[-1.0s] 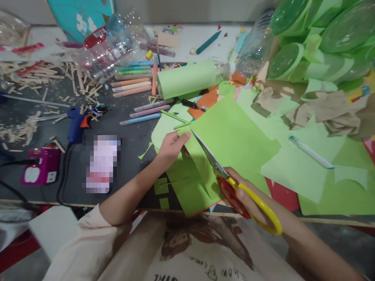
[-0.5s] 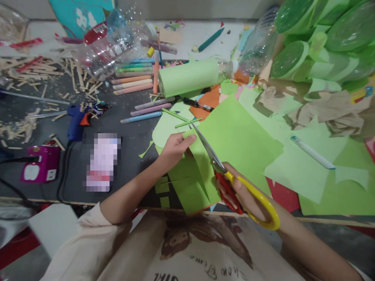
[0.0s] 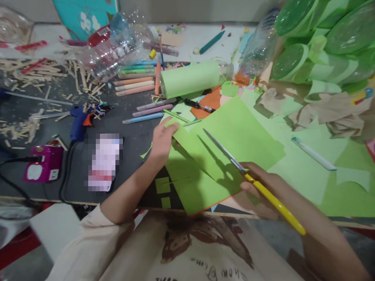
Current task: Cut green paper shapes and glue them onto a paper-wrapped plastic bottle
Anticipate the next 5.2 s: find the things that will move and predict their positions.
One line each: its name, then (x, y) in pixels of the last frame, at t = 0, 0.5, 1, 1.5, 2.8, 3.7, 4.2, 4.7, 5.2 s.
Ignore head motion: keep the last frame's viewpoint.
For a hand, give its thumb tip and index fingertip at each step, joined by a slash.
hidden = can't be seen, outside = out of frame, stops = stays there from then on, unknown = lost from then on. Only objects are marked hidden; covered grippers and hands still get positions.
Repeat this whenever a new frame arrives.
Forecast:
scissors with red and yellow handles: hidden (263, 169) (216, 146) (232, 123) stops
green paper strip: (192, 150) (197, 152) (182, 149) (200, 156) (229, 135) (235, 130) (234, 141) (220, 146) (230, 135)
large green paper sheet: (250, 148) (260, 153) stops
left hand: (182, 122)/(176, 128) (187, 119)/(178, 126) (170, 114)/(158, 142) (201, 130)/(186, 134) (178, 115)/(176, 127) (197, 131)/(188, 123) (195, 132)/(192, 126) (212, 149)/(207, 137) (205, 143)/(197, 127)

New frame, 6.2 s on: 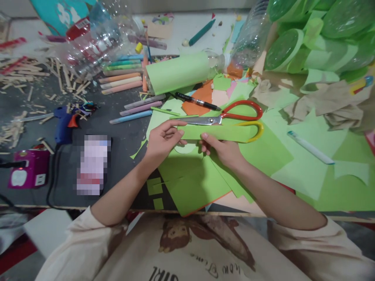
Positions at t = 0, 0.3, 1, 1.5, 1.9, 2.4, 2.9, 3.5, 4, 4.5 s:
green paper strip: (217, 133) (216, 135) (215, 134) (215, 133) (215, 133) (216, 132) (214, 135) (213, 128) (205, 135) (197, 141)
left hand: (190, 130)/(185, 127) (189, 131)/(184, 128) (191, 131)/(184, 125) (190, 129)/(177, 132) (188, 128)/(177, 131) (183, 132)/(184, 132) (196, 134)/(189, 133) (191, 128)/(182, 136) (194, 131)/(185, 137) (198, 137)/(191, 140)
right hand: (198, 132)/(200, 148) (198, 132)/(198, 150) (199, 132)/(198, 149) (201, 131)/(199, 147) (202, 130)/(200, 147) (204, 128)/(202, 146) (201, 132)/(201, 149) (207, 134)/(206, 140) (211, 135)/(209, 136) (205, 141)/(206, 140)

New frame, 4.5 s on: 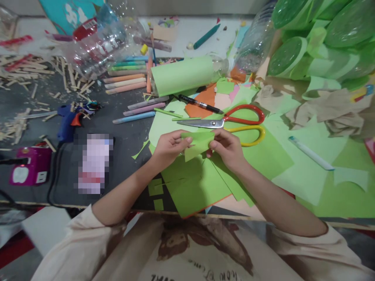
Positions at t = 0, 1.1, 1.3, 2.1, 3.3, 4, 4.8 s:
green paper strip: (199, 143) (198, 138) (198, 137) (198, 136) (197, 134) (199, 136) (194, 133)
left hand: (201, 139)/(194, 142) (189, 136)/(191, 132) (195, 140)/(191, 130) (194, 135)/(191, 132) (191, 132)/(189, 130) (196, 135)/(190, 134) (191, 131)/(186, 127)
right hand: (208, 143)/(208, 142) (206, 139)/(213, 147) (205, 139)/(213, 148) (210, 133)/(212, 138) stops

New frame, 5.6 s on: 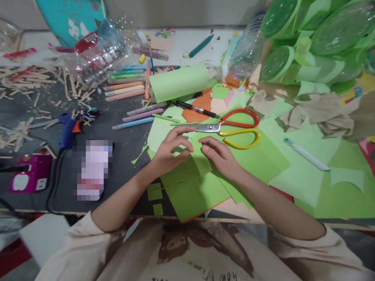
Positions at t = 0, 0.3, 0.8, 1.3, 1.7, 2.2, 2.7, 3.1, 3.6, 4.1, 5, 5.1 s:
green paper strip: (198, 150) (199, 146) (197, 141) (197, 140) (197, 142) (196, 140) (196, 139) (195, 141) (196, 143) (195, 143) (195, 158) (196, 157)
left hand: (194, 151)/(191, 154) (195, 151)/(195, 135) (188, 143)/(188, 139) (193, 144)/(192, 137) (193, 144)/(194, 137) (193, 142)/(190, 136) (189, 139)/(180, 142) (187, 140)/(179, 143) (191, 141)/(183, 144) (192, 140)/(182, 145) (211, 160)/(205, 172) (208, 158)/(206, 175)
right hand: (199, 146)/(200, 150) (203, 141)/(208, 148) (206, 140)/(210, 143) (205, 140)/(210, 146) (203, 141)/(210, 148) (205, 141)/(211, 147) (206, 140)/(212, 146) (206, 139)/(210, 145) (204, 141)/(208, 145) (204, 140)/(208, 145) (197, 153)/(205, 157) (196, 152)/(206, 156)

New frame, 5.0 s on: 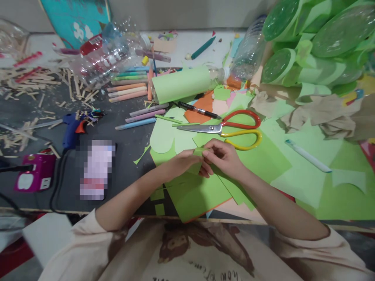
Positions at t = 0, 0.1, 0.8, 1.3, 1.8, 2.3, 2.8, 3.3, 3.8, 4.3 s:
scissors with red and yellow handles: (222, 129) (222, 129) (222, 128) (225, 134) (235, 145) (248, 161) (248, 164) (249, 162) stops
green paper strip: (197, 158) (198, 157) (193, 149) (185, 145) (187, 144) (189, 147) (193, 150) stops
left hand: (213, 160)/(207, 172) (210, 158)/(208, 175) (202, 147)/(206, 155) (193, 139)/(197, 147) (195, 141)/(197, 149) (199, 147)/(201, 157) (204, 149)/(203, 162) (203, 148)/(203, 158) stops
right hand: (199, 153)/(206, 157) (198, 153)/(207, 156) (240, 136)/(226, 128) (239, 138)/(222, 129) unknown

